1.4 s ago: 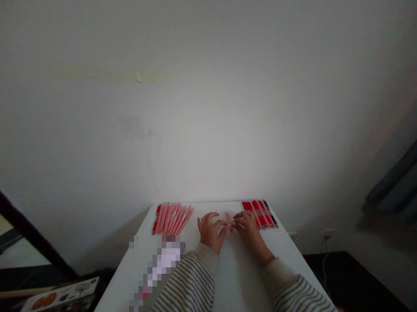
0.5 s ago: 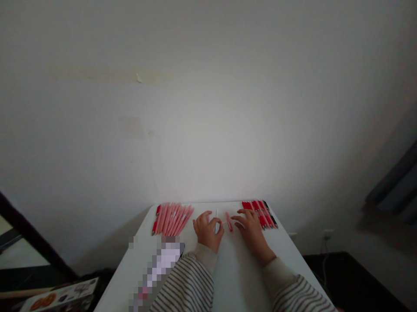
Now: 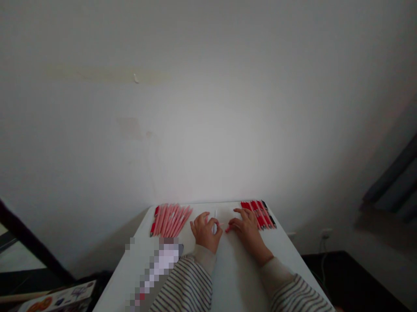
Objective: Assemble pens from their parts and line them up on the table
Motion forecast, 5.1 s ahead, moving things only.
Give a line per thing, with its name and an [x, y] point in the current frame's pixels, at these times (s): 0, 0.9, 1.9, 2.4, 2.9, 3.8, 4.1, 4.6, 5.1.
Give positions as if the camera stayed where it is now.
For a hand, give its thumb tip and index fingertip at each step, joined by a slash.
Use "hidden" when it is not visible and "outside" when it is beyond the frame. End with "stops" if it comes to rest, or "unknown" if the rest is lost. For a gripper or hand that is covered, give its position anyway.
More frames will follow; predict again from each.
pink pen barrel: [229, 229] [230, 224] [229, 225] [234, 218] stops
right hand: [232, 225]/[230, 224] [230, 223]/[229, 222] [231, 224]/[228, 222] [235, 218]/[232, 216] [238, 217]/[237, 214] stops

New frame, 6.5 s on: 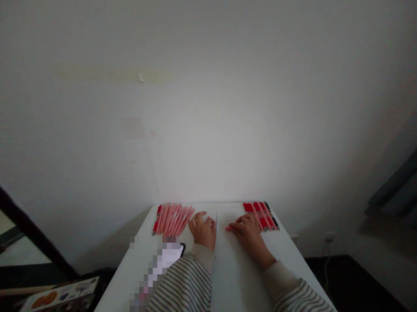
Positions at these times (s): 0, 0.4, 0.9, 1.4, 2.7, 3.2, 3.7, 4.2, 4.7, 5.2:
thin white pen refill: [217, 222] [217, 222] [218, 224] [217, 223] [229, 222] stops
left hand: [213, 223]/[214, 224] [210, 221]/[211, 221] [209, 220]/[209, 220] [209, 218]/[207, 220] [215, 223]/[217, 223] [217, 224]/[219, 223] [216, 223]/[218, 223] [218, 224]/[221, 224] [221, 226]/[223, 225] [222, 227]/[225, 225]
right hand: [230, 228]/[229, 225] [231, 226]/[228, 220] [222, 225]/[215, 221] [219, 227]/[216, 229] [236, 222]/[232, 220] [235, 222]/[230, 222] [234, 223]/[230, 222] [232, 224]/[229, 223] [230, 226]/[227, 223] [229, 226]/[226, 224]

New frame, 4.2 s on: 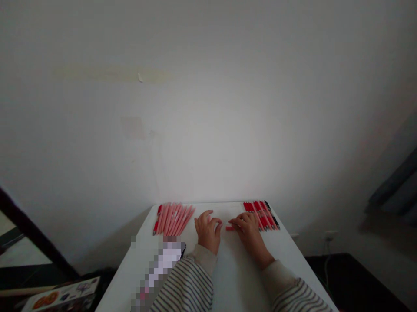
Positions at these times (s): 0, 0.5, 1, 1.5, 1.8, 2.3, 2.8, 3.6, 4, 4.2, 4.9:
left hand: [219, 223]/[221, 223] [221, 226]/[224, 224] [223, 226]/[225, 225] [220, 225]/[222, 223] [220, 225]/[222, 224] [216, 221]/[214, 215] [208, 224]/[206, 223] [209, 219]/[211, 218] [209, 219]/[211, 217] [209, 219]/[212, 218] [213, 220]/[215, 219]

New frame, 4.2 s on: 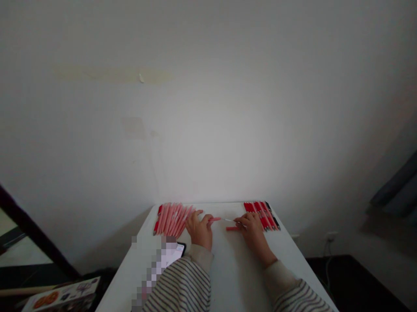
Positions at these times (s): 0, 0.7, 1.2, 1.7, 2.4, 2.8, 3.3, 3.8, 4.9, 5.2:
pink pen barrel: [233, 229] [233, 229] [233, 229] [233, 229] [233, 229] [233, 229] [233, 229] [233, 229] [238, 219] [237, 219]
pink pen grip section: [214, 219] [216, 221] [222, 225] [221, 225] [221, 226] [220, 225] [218, 223] [216, 223] stops
left hand: [209, 219]/[212, 218] [212, 220]/[215, 219] [219, 224]/[221, 224] [220, 225]/[220, 225] [223, 225]/[221, 226] [221, 224]/[219, 223] [217, 222]/[217, 222] [216, 222]/[216, 222] [214, 219]/[213, 221] [213, 220]/[212, 220]

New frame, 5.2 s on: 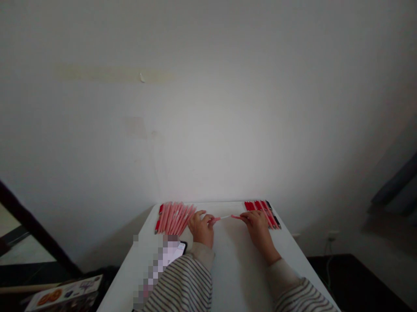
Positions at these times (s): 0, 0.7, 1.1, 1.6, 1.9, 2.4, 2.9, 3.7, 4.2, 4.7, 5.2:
pink pen barrel: [238, 218] [233, 221] [232, 222] [232, 222] [232, 223] [232, 222] [233, 221] [232, 224] [232, 222] stops
right hand: [242, 217]/[240, 216] [237, 220]/[236, 220] [236, 221]/[234, 221] [236, 219]/[234, 221] [237, 218]/[234, 221] [235, 221]/[234, 221] [234, 223]/[235, 219] [234, 223]/[235, 222] [237, 219]/[237, 222] stops

